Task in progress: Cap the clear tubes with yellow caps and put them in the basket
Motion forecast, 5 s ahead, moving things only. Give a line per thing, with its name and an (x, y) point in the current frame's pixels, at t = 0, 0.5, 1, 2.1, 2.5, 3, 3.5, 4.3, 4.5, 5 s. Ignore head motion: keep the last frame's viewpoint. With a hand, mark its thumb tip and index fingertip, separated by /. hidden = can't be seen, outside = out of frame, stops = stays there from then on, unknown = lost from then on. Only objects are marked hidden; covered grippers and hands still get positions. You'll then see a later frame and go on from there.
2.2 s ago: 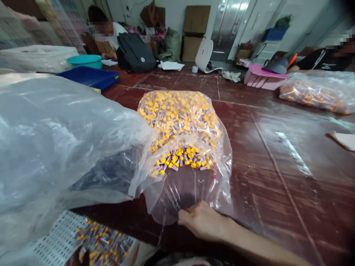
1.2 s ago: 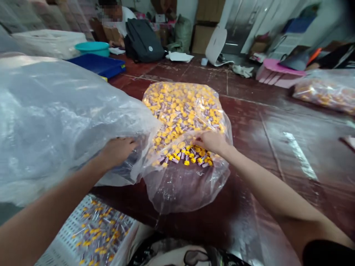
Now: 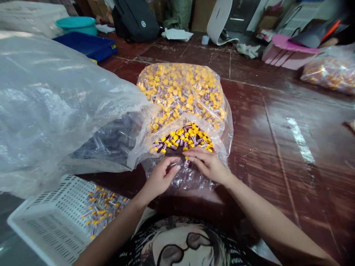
yellow cap with purple stem: (187, 160) (185, 151) (165, 168) hidden hidden hidden hidden hidden hidden hidden
clear tube: (175, 165) (180, 159) (159, 174) hidden hidden hidden hidden hidden hidden hidden
yellow cap with purple stem: hidden hidden hidden (185, 151) (169, 163) hidden hidden hidden hidden hidden
clear tube: hidden hidden hidden (135, 146) (164, 167) hidden hidden hidden hidden hidden
yellow cap with purple stem: hidden hidden hidden hidden hidden hidden (190, 151) (170, 159) (160, 168) hidden
clear tube: hidden hidden hidden hidden hidden hidden hidden (164, 163) (156, 173) hidden
left hand: (178, 167)/(180, 160) (184, 158)/(184, 154) (163, 176)/(163, 165) (141, 151)/(144, 141) (172, 168)/(173, 159) (126, 205)/(125, 194) (120, 163)/(119, 153) (170, 166)/(170, 157) (161, 173)/(161, 166) (115, 214)/(111, 207)
right hand: (192, 159)/(184, 155) (191, 148)/(187, 142) (186, 155)/(180, 148) (189, 155)/(188, 149) (177, 169)/(169, 159) (188, 152)/(187, 144) (190, 153)/(190, 148) (178, 164)/(172, 155) (173, 178)/(160, 164) (168, 149)/(168, 145)

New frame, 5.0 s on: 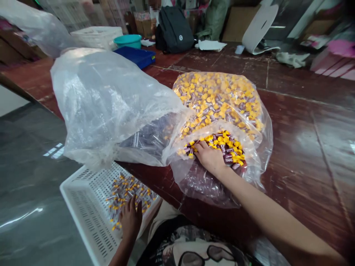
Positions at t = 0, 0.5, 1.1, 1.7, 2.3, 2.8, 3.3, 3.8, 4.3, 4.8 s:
yellow cap with purple stem: hidden (202, 153) (195, 161) (161, 191) hidden hidden hidden hidden hidden hidden
clear tube: hidden hidden (188, 165) (155, 196) hidden hidden hidden hidden hidden hidden
yellow cap with purple stem: hidden hidden hidden hidden (207, 149) (201, 158) (212, 164) (200, 171) hidden hidden
clear tube: hidden hidden hidden hidden hidden (189, 164) (190, 158) (192, 175) hidden hidden
left hand: (139, 201)/(136, 194) (163, 145)/(164, 142) (191, 169)/(193, 159) (158, 196)/(159, 185) (159, 146)/(161, 149) (192, 171)/(194, 162) (189, 158)/(191, 154) (197, 179)/(197, 169) (140, 192)/(132, 184) (159, 136)/(160, 135)
right hand: (196, 150)/(195, 146) (205, 155)/(205, 153) (205, 167)/(199, 153) (192, 171)/(182, 162) (207, 151)/(208, 147) (206, 165)/(202, 156) (220, 169)/(215, 161) (208, 178)/(201, 166) (220, 155)/(215, 151) (223, 153)/(221, 146)

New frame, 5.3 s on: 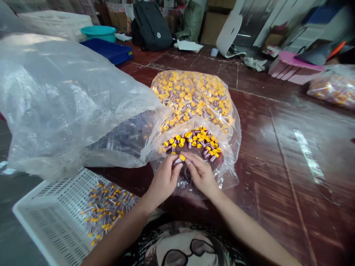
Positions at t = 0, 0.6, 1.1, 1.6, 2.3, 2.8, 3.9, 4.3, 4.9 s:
yellow cap with purple stem: hidden hidden (194, 149) (179, 157) hidden hidden hidden hidden hidden
yellow cap with purple stem: hidden hidden hidden hidden hidden (192, 153) (142, 192) hidden hidden
left hand: (180, 165)/(181, 157) (119, 209)/(117, 203) (138, 137)/(141, 138) (179, 164)/(181, 156) (120, 203)/(113, 197) (145, 142)/(140, 132) (142, 198)/(139, 191) (127, 209)/(127, 201) (114, 203)/(111, 197)
right hand: (187, 163)/(180, 153) (188, 143)/(192, 139) (194, 150)/(198, 153) (186, 163)/(180, 153) (181, 151)/(182, 149) (196, 152)/(196, 151) (181, 164)/(167, 157) (181, 149)/(181, 146) (182, 154)/(184, 147)

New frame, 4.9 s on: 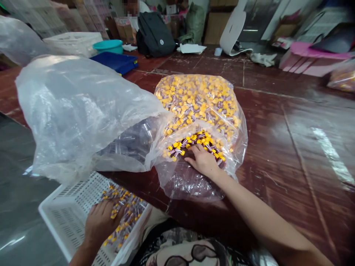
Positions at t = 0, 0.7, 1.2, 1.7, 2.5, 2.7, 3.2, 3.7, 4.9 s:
yellow cap with purple stem: hidden (196, 153) (181, 162) (172, 170) hidden hidden hidden hidden hidden
clear tube: hidden hidden (177, 166) (166, 175) hidden hidden hidden hidden hidden
yellow cap with purple stem: hidden hidden hidden hidden (193, 151) (191, 153) (175, 170) hidden hidden
clear tube: hidden hidden hidden hidden hidden (171, 158) (170, 174) hidden hidden
left hand: (122, 205)/(120, 199) (167, 158)/(167, 150) (182, 168)/(183, 160) (167, 180)/(176, 174) (149, 146)/(144, 138) (168, 166)/(169, 153) (174, 177)/(176, 166) (129, 205)/(125, 196) (171, 169)/(174, 158)
right hand: (186, 157)/(189, 150) (202, 157)/(199, 152) (188, 170)/(179, 158) (190, 145)/(189, 140) (196, 153)/(195, 147) (196, 157)/(194, 150) (185, 177)/(172, 167) (179, 149)/(180, 148) (189, 156)/(186, 148)

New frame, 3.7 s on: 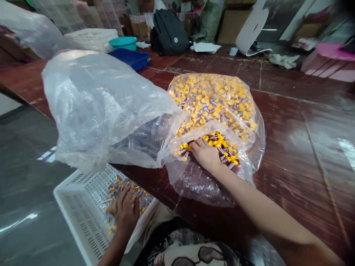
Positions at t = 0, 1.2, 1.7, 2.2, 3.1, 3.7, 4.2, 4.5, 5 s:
yellow cap with purple stem: hidden (201, 155) (184, 171) hidden hidden hidden hidden hidden hidden
clear tube: hidden (187, 162) (179, 175) hidden hidden hidden hidden hidden hidden
yellow cap with purple stem: hidden hidden hidden hidden hidden (201, 160) (207, 165) (208, 169) hidden
clear tube: hidden hidden hidden hidden hidden (193, 164) (200, 168) (202, 172) hidden
left hand: (137, 199)/(134, 189) (184, 168)/(188, 158) (182, 181)/(185, 170) (131, 206)/(125, 203) (159, 137)/(150, 128) (200, 167)/(200, 159) (203, 171)/(205, 162) (209, 174)/(211, 164) (132, 197)/(128, 186)
right hand: (190, 148)/(191, 147) (205, 157)/(201, 148) (196, 174)/(186, 163) (207, 155)/(208, 156) (216, 146)/(211, 143) (208, 165)/(201, 163) (213, 142)/(207, 140) (203, 146)/(198, 144) (213, 155)/(209, 150)

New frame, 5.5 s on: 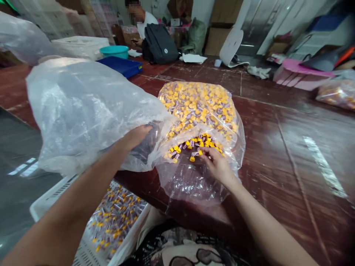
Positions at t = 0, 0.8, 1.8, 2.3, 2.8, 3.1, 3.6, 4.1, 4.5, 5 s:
yellow cap with purple stem: (197, 153) (192, 159) hidden hidden hidden hidden hidden hidden hidden hidden
yellow cap with purple stem: hidden hidden hidden (199, 152) (185, 165) (130, 199) hidden hidden hidden hidden
clear tube: hidden hidden hidden (162, 150) (181, 169) (125, 205) hidden hidden hidden hidden
yellow cap with purple stem: hidden hidden hidden hidden hidden hidden hidden (200, 156) (193, 161) (165, 177)
clear tube: hidden hidden hidden hidden hidden hidden hidden (172, 157) (187, 164) (159, 181)
right hand: (202, 156)/(200, 149) (199, 163)/(193, 155) (193, 160)/(194, 157) (203, 156)/(203, 149) (192, 172)/(184, 160) (197, 156)/(196, 150) (199, 155)/(197, 155) (202, 155)/(199, 155) (199, 160)/(193, 156) (193, 154)/(189, 148)

